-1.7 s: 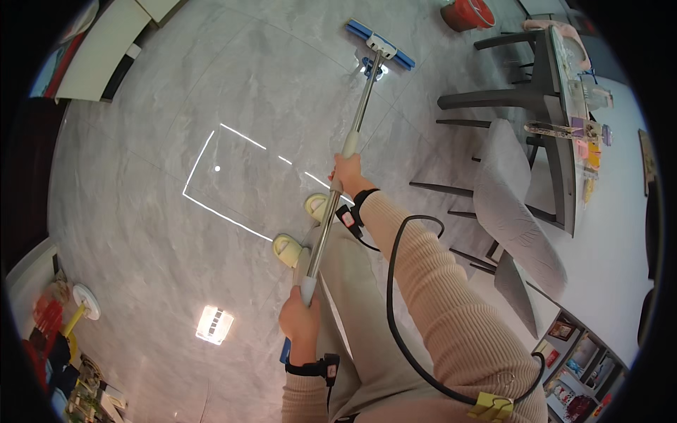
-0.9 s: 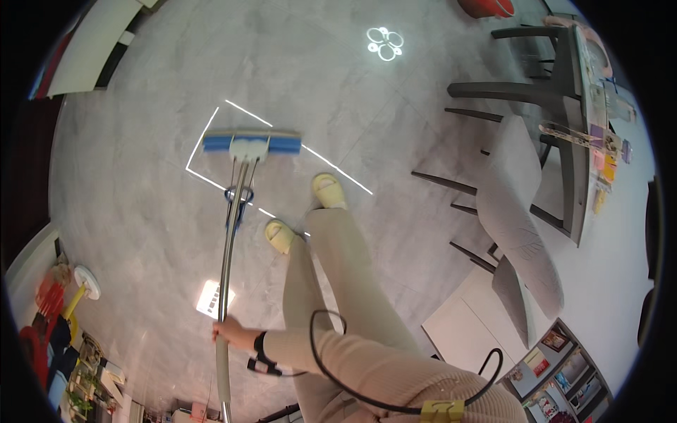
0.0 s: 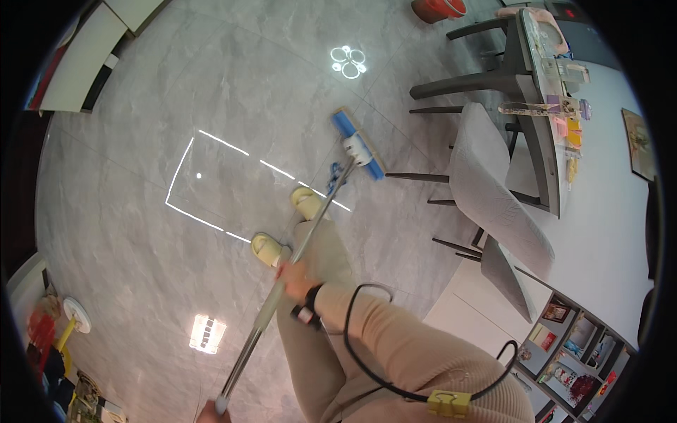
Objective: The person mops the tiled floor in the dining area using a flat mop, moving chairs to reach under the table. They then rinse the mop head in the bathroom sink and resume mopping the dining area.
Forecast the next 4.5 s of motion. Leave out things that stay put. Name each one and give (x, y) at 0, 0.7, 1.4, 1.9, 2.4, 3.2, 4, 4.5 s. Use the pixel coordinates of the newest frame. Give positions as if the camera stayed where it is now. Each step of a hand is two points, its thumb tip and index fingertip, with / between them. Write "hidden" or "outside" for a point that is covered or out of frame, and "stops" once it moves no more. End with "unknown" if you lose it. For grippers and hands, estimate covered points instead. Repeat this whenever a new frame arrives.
blue sponge mop with metal pole: (301, 249) (256, 220) (323, 141) (332, 77) (262, 24) (167, 74) (171, 117) (235, 83)
grey upholstered dining chair: (487, 185) (487, 185) (487, 185) (485, 183) (475, 175) (470, 145) (431, 49) (439, 4)
left hand: (223, 409)/(215, 405) outside unknown
right hand: (282, 265)/(280, 269) (275, 269)/(277, 267) (539, 252)/(556, 232) (521, 265)/(525, 259) (508, 257)/(516, 234) (515, 228)/(519, 219) (519, 110)/(513, 101) (511, 33)/(507, 25)

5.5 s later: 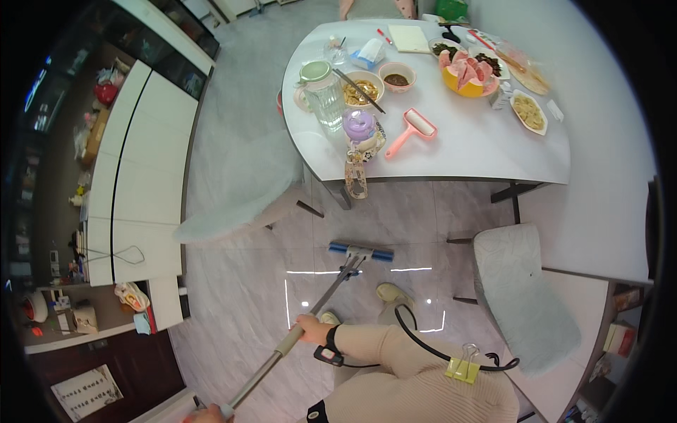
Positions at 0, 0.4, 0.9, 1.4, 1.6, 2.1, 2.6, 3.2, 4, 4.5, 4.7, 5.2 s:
blue sponge mop with metal pole: (312, 312) (384, 253) (381, 242) (386, 293) (386, 305) (368, 344) (400, 260) (380, 334) (413, 249) (403, 301) (380, 340) (380, 330)
left hand: (230, 416)/(217, 417) (355, 396)/(352, 394) (399, 354)/(394, 359) (392, 408)/(389, 409) (390, 418)/(386, 418) outside (408, 368)/(404, 369) outside (416, 359)/(411, 362) (367, 412)/(359, 413) outside outside
right hand: (296, 319)/(297, 319) (373, 274)/(372, 280) (380, 250)/(382, 251) (387, 310)/(390, 307) (385, 322)/(391, 319) (361, 396)/(365, 393) (397, 267)/(403, 266) (375, 362)/(375, 367) (410, 254)/(413, 257) (397, 309)/(398, 312) (366, 370)/(368, 375) (369, 365)/(370, 367)

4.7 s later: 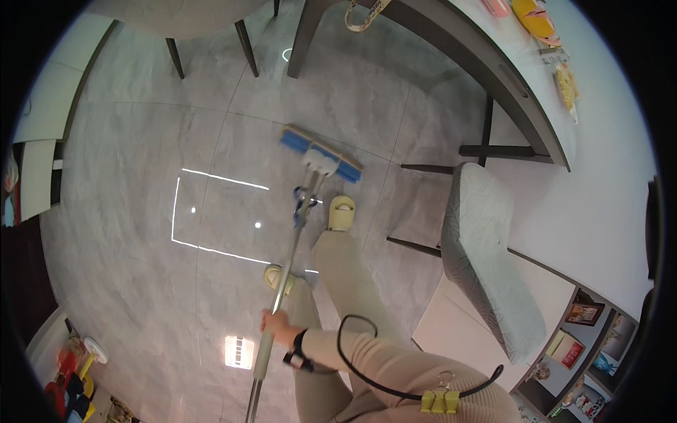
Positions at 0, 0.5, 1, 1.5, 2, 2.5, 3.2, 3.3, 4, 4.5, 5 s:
blue sponge mop with metal pole: (288, 264) (291, 249) (346, 164) (319, 217) (269, 273) (385, 128) (340, 167) (338, 173) (245, 291) (387, 154) (328, 222)
left hand: outside outside (340, 358)/(333, 360) (307, 408)/(303, 407) outside (358, 290)/(347, 293) (332, 343)/(326, 342) (324, 349)/(319, 347) outside (333, 317)/(326, 311) (240, 379)/(233, 375)
right hand: (262, 309)/(264, 318) (269, 303)/(270, 307) (336, 181)/(342, 183) (306, 251)/(312, 249) (263, 356)/(266, 354) (372, 144)/(381, 141) (330, 194)/(342, 186) (325, 202)/(338, 194) (239, 369)/(241, 371) (373, 168)/(374, 173) (324, 215)/(323, 219)

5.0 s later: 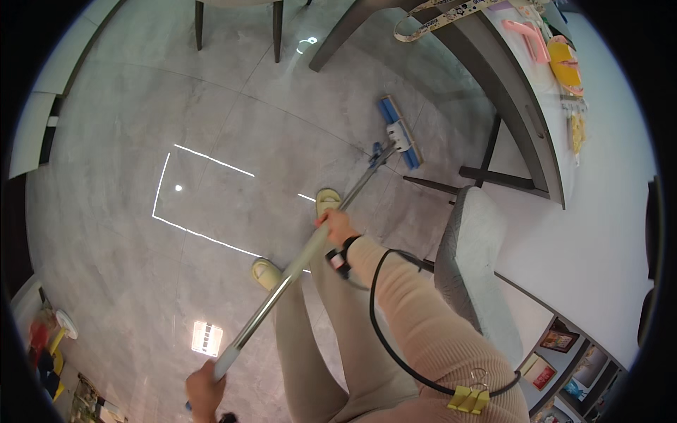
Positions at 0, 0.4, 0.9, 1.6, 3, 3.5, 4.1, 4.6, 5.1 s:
blue sponge mop with metal pole: (330, 222) (209, 297) (335, 205) (324, 226) (351, 186) (210, 299) (362, 167) (425, 160) (285, 255)
left hand: (223, 376)/(216, 372) outside (249, 381)/(243, 380) (206, 387)/(198, 381) (285, 354)/(277, 356) outside (273, 338)/(265, 331) (355, 239)/(348, 235) outside
right hand: (323, 214)/(321, 217) (186, 355)/(188, 360) (321, 211)/(320, 215) (306, 228)/(306, 231) (341, 179)/(340, 183) (193, 361)/(197, 366) (349, 168)/(348, 173) (414, 157)/(413, 161) (250, 305)/(251, 311)

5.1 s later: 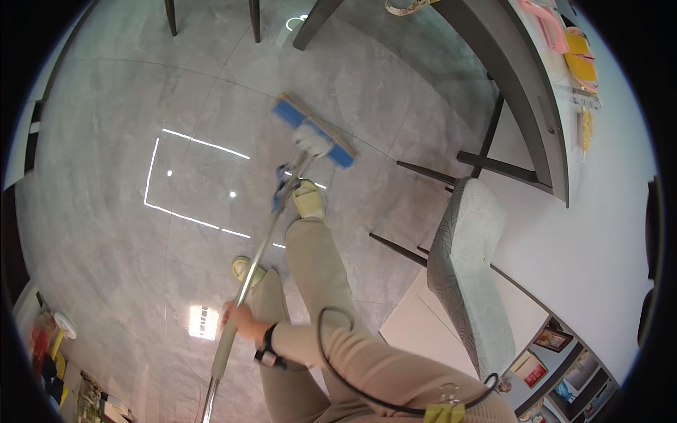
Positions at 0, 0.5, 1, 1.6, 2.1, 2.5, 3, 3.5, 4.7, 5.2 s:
blue sponge mop with metal pole: (261, 249) (285, 225) (384, 167) (179, 311) (307, 235) (239, 302) (171, 306) outside outside hidden
grey upholstered dining chair: (468, 264) (468, 264) (468, 264) (468, 264) (468, 264) (468, 264) (468, 264) (468, 264) (477, 243) (492, 238)
left hand: outside (225, 417)/(220, 416) (320, 318)/(312, 316) outside (232, 395)/(227, 397) outside outside unknown
right hand: (227, 303)/(227, 309) (259, 267)/(255, 273) (373, 158)/(371, 163) (166, 365)/(168, 367) (296, 225)/(293, 230) (226, 301)/(223, 306) (172, 368)/(177, 368) (448, 369)/(453, 363) (523, 350)/(527, 340) (538, 350)/(552, 329)

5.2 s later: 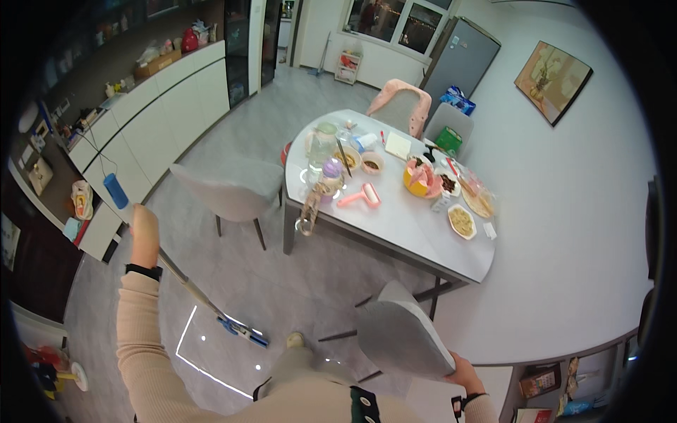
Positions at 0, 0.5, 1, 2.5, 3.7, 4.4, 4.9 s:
blue sponge mop with metal pole: (193, 288) (194, 264) (187, 275) (202, 313) (354, 367) (386, 308) (341, 384)
grey upholstered dining chair: (400, 330) (384, 327) (369, 302) (318, 250) (318, 261) stops
left hand: (142, 224)/(140, 228) (162, 198)/(160, 203) (147, 199)/(145, 205) (126, 273)/(126, 280) outside (379, 380)/(369, 382) outside
right hand: (443, 376)/(447, 356) (414, 377)/(416, 366) (380, 350)/(382, 343) (336, 286)/(335, 270) (317, 386)/(316, 384) (376, 308)/(375, 311) (330, 403)/(331, 409)

